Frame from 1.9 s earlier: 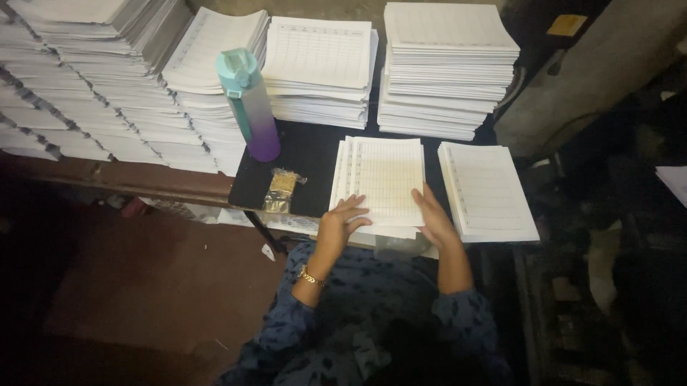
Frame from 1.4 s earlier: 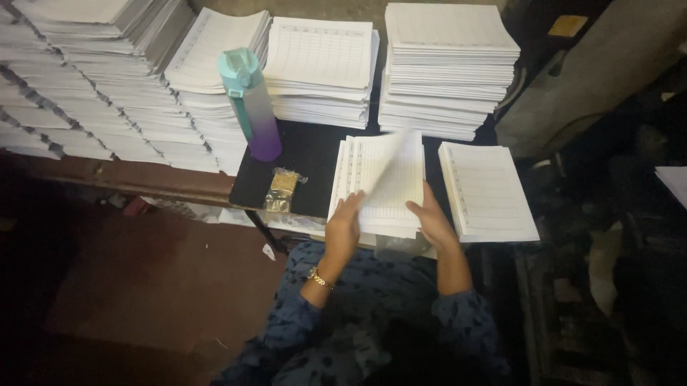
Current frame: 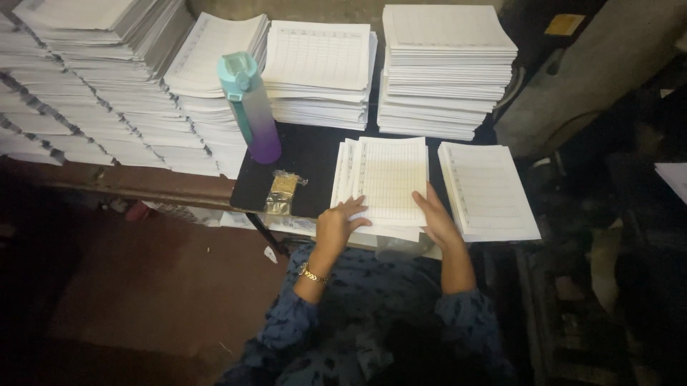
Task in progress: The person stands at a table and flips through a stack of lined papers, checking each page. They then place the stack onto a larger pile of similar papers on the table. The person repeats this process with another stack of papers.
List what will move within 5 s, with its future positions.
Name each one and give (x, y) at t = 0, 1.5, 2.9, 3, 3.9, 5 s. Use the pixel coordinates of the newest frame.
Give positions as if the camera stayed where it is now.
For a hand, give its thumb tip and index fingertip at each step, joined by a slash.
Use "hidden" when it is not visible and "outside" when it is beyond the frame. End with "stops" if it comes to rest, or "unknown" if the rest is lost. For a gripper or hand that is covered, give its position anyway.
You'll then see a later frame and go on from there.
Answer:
stack of lined papers: (386, 183) (387, 184) (423, 171) (402, 179) (390, 183) (387, 179)
left hand: (371, 224)/(369, 208) (378, 231)/(372, 206) (387, 237)/(369, 195) (388, 242)/(360, 188) (362, 213)/(367, 197) (371, 229)/(365, 204)
right hand: (412, 192)/(421, 177) (404, 206)/(421, 178) (444, 195)/(470, 163) (421, 199)/(443, 171) (405, 208)/(426, 181) (403, 202)/(421, 174)

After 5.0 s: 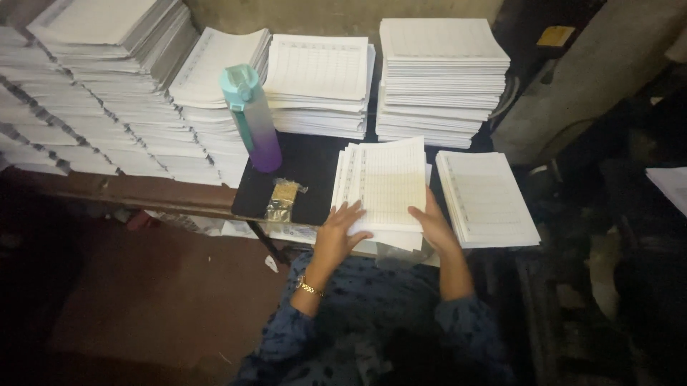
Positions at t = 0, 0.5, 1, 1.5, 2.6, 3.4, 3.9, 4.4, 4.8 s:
stack of lined papers: (388, 187) (389, 188) (389, 187) (391, 187) (387, 188) (390, 189) (387, 187) (420, 180) (394, 181)
left hand: (373, 236)/(366, 212) (367, 230)/(365, 222) (367, 227)/(362, 215) (351, 221)/(335, 197) (376, 238)/(359, 194) (363, 221)/(363, 217) (370, 229)/(369, 209) (346, 218)/(356, 198) (379, 239)/(348, 189)
right hand: (404, 209)/(421, 182) (430, 194)/(419, 180) (443, 191)/(416, 178) (408, 213)/(425, 183) (405, 210)/(420, 182) (417, 201)/(423, 185) (396, 218)/(421, 180) (440, 209)/(471, 177) (410, 204)/(434, 178)

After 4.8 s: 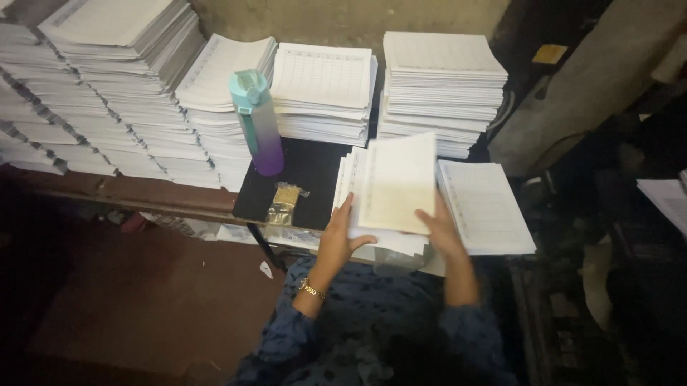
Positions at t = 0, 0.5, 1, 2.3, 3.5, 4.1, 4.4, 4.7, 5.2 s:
stack of lined papers: (395, 187) (388, 193) (389, 195) (388, 193) (443, 183) (389, 193) (390, 194) (390, 192) (441, 187)
left hand: (380, 243)/(350, 193) (373, 234)/(370, 220) (364, 224)/(365, 218) (380, 238)/(369, 212) (381, 241)/(371, 211) (375, 237)/(363, 208) (372, 225)/(367, 216) (366, 228)/(365, 208) (368, 238)/(379, 219)
right hand: (410, 209)/(433, 185) (408, 209)/(420, 185) (412, 213)/(421, 192) (401, 219)/(420, 188) (468, 215)/(504, 178) (405, 218)/(421, 188) (425, 202)/(424, 191) (404, 222)/(425, 188) (474, 213)/(505, 176)

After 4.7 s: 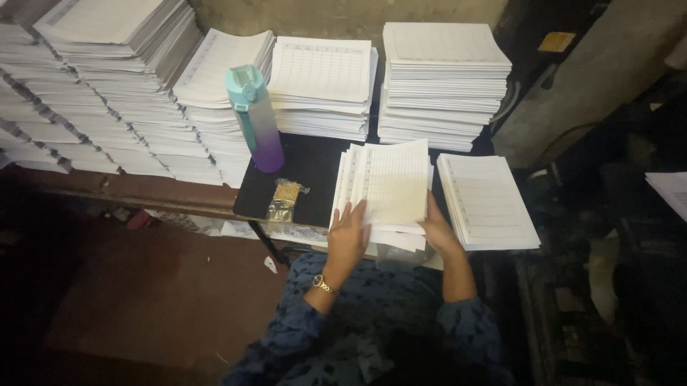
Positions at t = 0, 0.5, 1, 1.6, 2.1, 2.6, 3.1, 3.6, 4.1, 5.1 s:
stack of lined papers: (391, 188) (442, 184) (386, 191) (387, 191) (386, 191) (391, 190) (407, 185) (387, 194) stops
left hand: (366, 224)/(365, 204) (369, 235)/(380, 216) (378, 230)/(369, 204) (379, 239)/(373, 216) (376, 233)/(373, 220) (344, 218)/(343, 213) (350, 234)/(358, 204) (378, 245)/(369, 216) (364, 225)/(360, 212) (384, 240)/(371, 209)
right hand: (405, 218)/(426, 183) (476, 210)/(508, 172) (404, 212)/(418, 186) (401, 216)/(417, 185) (411, 206)/(419, 186) (407, 219)/(425, 190) (430, 208)/(450, 178) (407, 216)/(419, 189) (412, 213)/(424, 193) (410, 215)/(426, 193)

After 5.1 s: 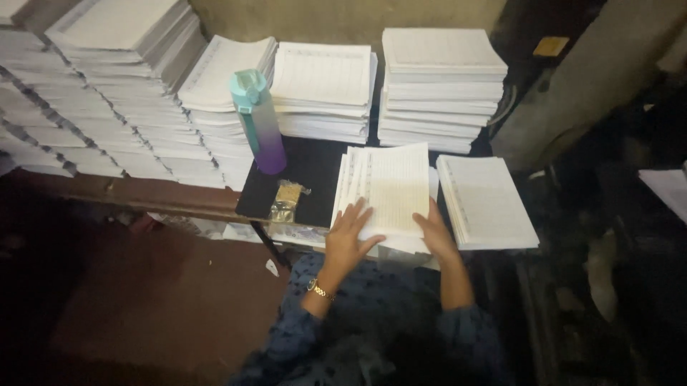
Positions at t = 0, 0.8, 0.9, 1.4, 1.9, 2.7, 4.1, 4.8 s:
stack of lined papers: (390, 193) (389, 197) (388, 192) (389, 195) (401, 178) (395, 179) (394, 206) (392, 204)
left hand: (385, 238)/(372, 208) (358, 226)/(365, 209) (378, 233)/(375, 216) (366, 184)/(329, 172) (363, 186)/(351, 168) (376, 199)/(338, 148) (363, 237)/(360, 238) (369, 234)/(365, 234)
right hand: (410, 214)/(426, 192) (418, 205)/(417, 189) (433, 208)/(435, 193) (397, 229)/(416, 212) (418, 198)/(431, 191) (404, 197)/(432, 178) (412, 207)/(424, 194) (344, 201)/(344, 193)

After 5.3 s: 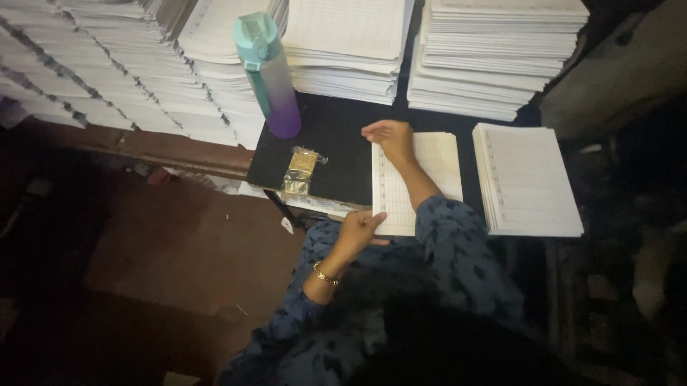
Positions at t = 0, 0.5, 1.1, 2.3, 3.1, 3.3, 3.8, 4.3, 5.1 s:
stack of lined papers: (415, 183) (415, 181) (412, 172) (427, 166) (419, 191) (419, 191) (417, 187) (413, 191) (401, 210)
left hand: (386, 214)/(384, 215) (370, 232)/(374, 251) (383, 201)/(382, 208) (381, 180)/(374, 155) (388, 223)/(384, 219) (385, 222)/(384, 219) (385, 220)/(385, 215) (383, 220)/(383, 219) (365, 210)/(370, 204)
right hand: (365, 137)/(363, 129) (365, 135)/(362, 127) (366, 118)/(363, 109) (457, 190)/(462, 190) (452, 209)/(463, 198) (413, 205)/(411, 196) (368, 169)/(369, 162) (366, 137)/(365, 129) (426, 246)/(426, 235)

